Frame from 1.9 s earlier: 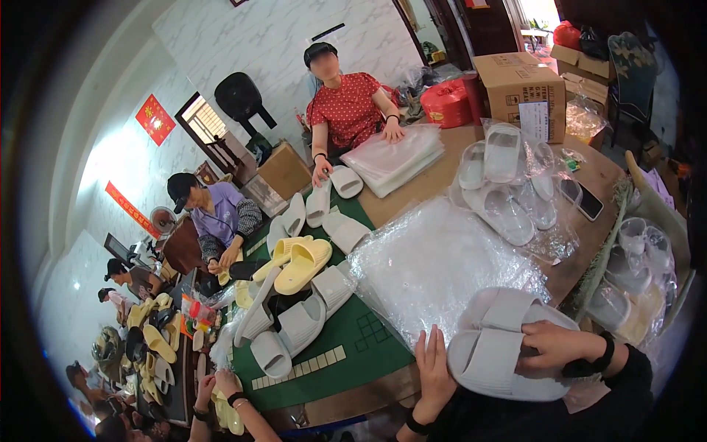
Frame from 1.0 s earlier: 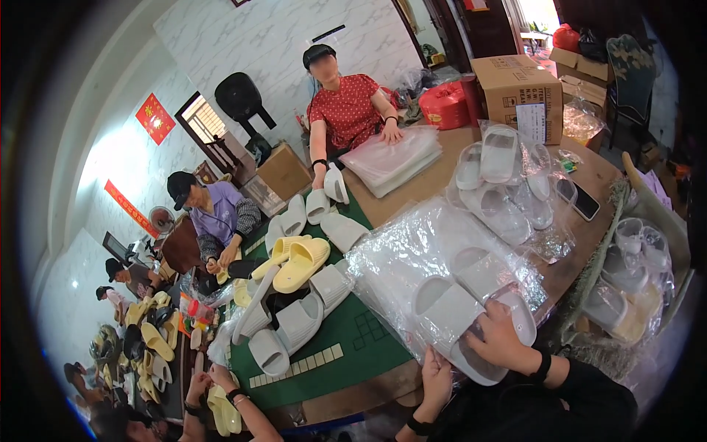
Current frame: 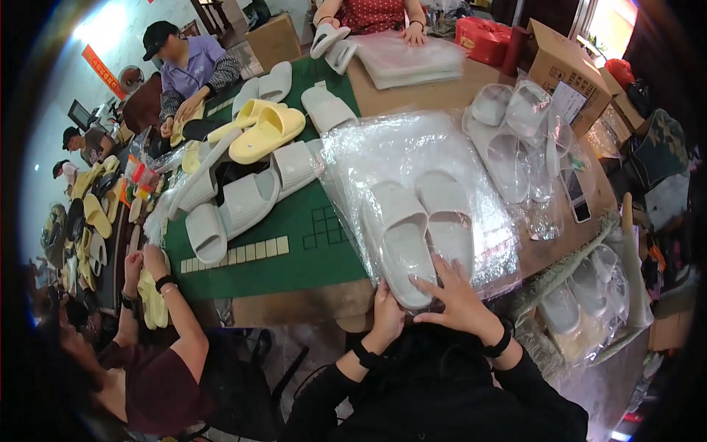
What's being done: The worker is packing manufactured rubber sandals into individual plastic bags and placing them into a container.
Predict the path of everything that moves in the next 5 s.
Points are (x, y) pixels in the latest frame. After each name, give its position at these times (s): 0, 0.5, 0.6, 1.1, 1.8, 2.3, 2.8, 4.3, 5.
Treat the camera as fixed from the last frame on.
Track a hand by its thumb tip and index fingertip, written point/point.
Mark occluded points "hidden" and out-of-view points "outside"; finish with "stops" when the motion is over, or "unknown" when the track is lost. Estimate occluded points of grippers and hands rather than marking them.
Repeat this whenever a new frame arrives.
pair of grey sandals: (420, 236) (417, 220) (414, 224) (417, 234) (416, 218) (414, 219) (413, 222) hidden hidden
left hand: (399, 284)/(399, 270) (402, 294)/(411, 295) (405, 296)/(411, 297) (424, 298)/(414, 309) (422, 297)/(410, 310) (421, 302)/(412, 313) (419, 301)/(414, 309) (411, 306)/(414, 299) (412, 303)/(415, 299)
right hand: (418, 314)/(412, 278) (424, 284)/(427, 251) (431, 289)/(437, 253) (452, 301)/(452, 251) (453, 264)/(463, 240) (455, 269)/(455, 246) (447, 274)/(454, 251) unknown

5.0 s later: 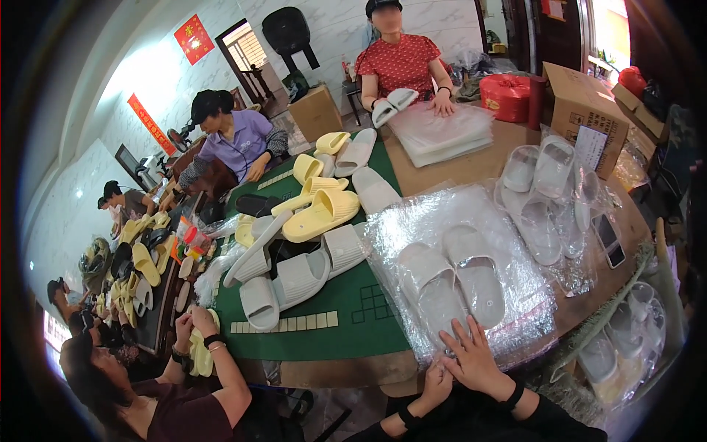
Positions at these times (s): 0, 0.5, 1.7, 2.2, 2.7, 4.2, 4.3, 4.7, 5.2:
pair of grey sandals: hidden (451, 286) hidden hidden hidden (565, 267) (631, 251) hidden hidden
clear plastic bag: (453, 278) (454, 277) (454, 276) (455, 276) (455, 276) (563, 279) (629, 261) hidden hidden
left hand: (451, 364)/(455, 360) (449, 364)/(456, 360) (448, 363)/(455, 358) (449, 363)/(456, 357) (449, 363)/(455, 357) (467, 388)/(480, 371) (479, 388)/(493, 373) (549, 386)/(531, 359) (557, 368)/(554, 375)

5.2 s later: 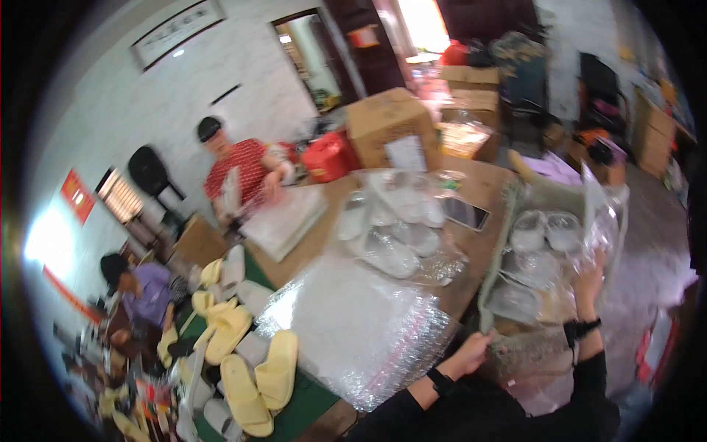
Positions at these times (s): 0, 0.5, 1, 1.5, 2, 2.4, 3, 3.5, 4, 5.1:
pair of grey sandals: (597, 221) (604, 227) (604, 227) (610, 240) hidden hidden hidden hidden hidden hidden
clear plastic bag: (597, 221) (604, 227) (604, 227) (610, 240) hidden hidden hidden hidden hidden hidden
left hand: (491, 332)/(495, 338) (507, 349)/(505, 346) (512, 353)/(506, 356) (518, 359)/(519, 357) (522, 334)/(521, 329) (493, 325)/(493, 313) (353, 379)/(363, 374) (332, 385)/(341, 379) (220, 408)/(214, 390) (208, 408)/(186, 402)
right hand: (584, 265)/(592, 246) (587, 260)/(599, 245) (591, 259)/(593, 249) (590, 259)/(592, 252) (564, 236)/(563, 224) (545, 239)/(544, 223) (435, 307)/(432, 288) (397, 336)/(393, 318) (393, 340)/(389, 323) (351, 369)/(341, 369)

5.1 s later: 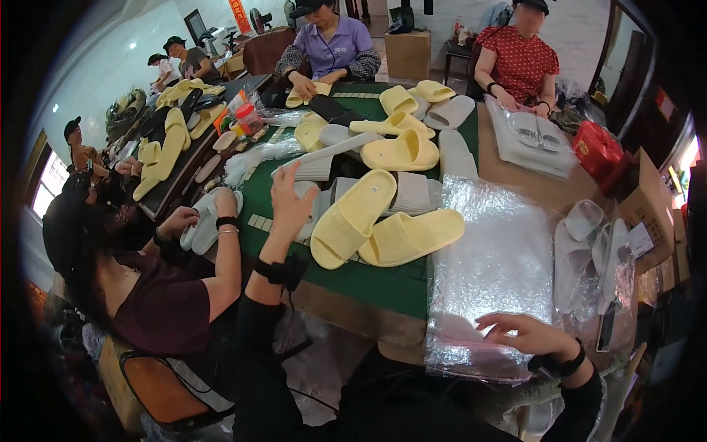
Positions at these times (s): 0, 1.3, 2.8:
left hand: (315, 188)/(298, 160) (494, 163)/(517, 144) (490, 181)/(507, 167)
right hand: (497, 335)/(483, 319) (358, 319)/(341, 292) (370, 304)/(375, 250)

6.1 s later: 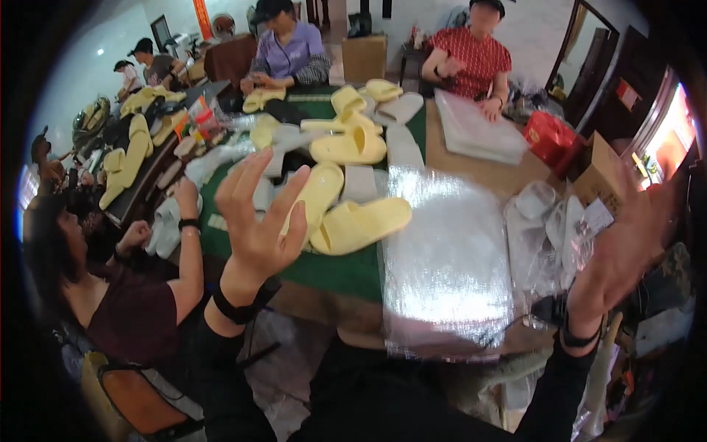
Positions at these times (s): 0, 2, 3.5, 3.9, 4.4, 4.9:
grey ribbed sandal: (296, 139) (376, 135) (446, 236) (457, 250) (478, 262) (468, 279)
grey ribbed sandal: hidden (397, 280) (409, 264) stops
left hand: (295, 216)/(299, 193) (333, 213)/(343, 182) (425, 290)/(416, 258) (423, 310)/(429, 278) (440, 322)/(453, 294) outside

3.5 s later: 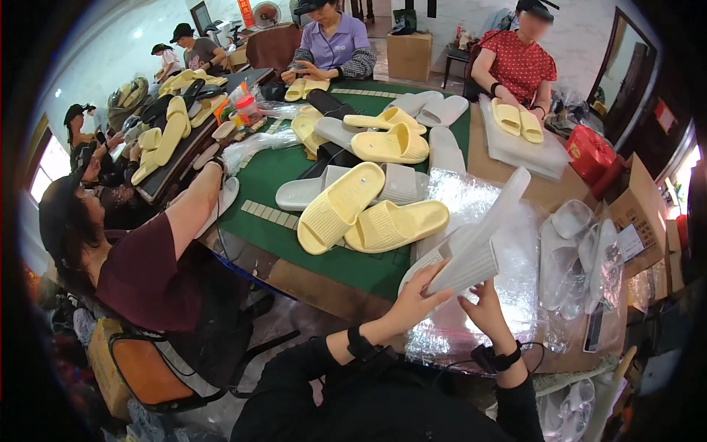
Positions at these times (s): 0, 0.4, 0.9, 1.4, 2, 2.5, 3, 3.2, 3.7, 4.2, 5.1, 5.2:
grey ribbed sandal: (477, 241) (487, 256) (508, 271) (494, 287) (482, 293) (477, 295) (474, 299) (474, 299) (471, 298) (508, 241) (508, 294) (509, 294)
grey ribbed sandal: (429, 271) (429, 271) (429, 271) (429, 271) (429, 271) (429, 271) (429, 271) (429, 271) (439, 264) (483, 293) (464, 304) (466, 304)
left hand: (450, 294)/(444, 260) (445, 315)/(455, 282) (460, 330)/(478, 303) outside outside outside outside (453, 399)/(466, 387) (414, 339)/(426, 325) (429, 341)/(441, 329) stops
right hand: (459, 301)/(479, 265) (472, 306)/(506, 274) (490, 308)/(502, 287) (482, 308)/(468, 294) (449, 319)/(433, 316) (447, 334)/(435, 325) (469, 314)/(463, 301) (477, 283)/(487, 263) (444, 276)/(445, 289) (517, 271)/(502, 268) (485, 314)/(492, 303) (477, 314)/(483, 303)

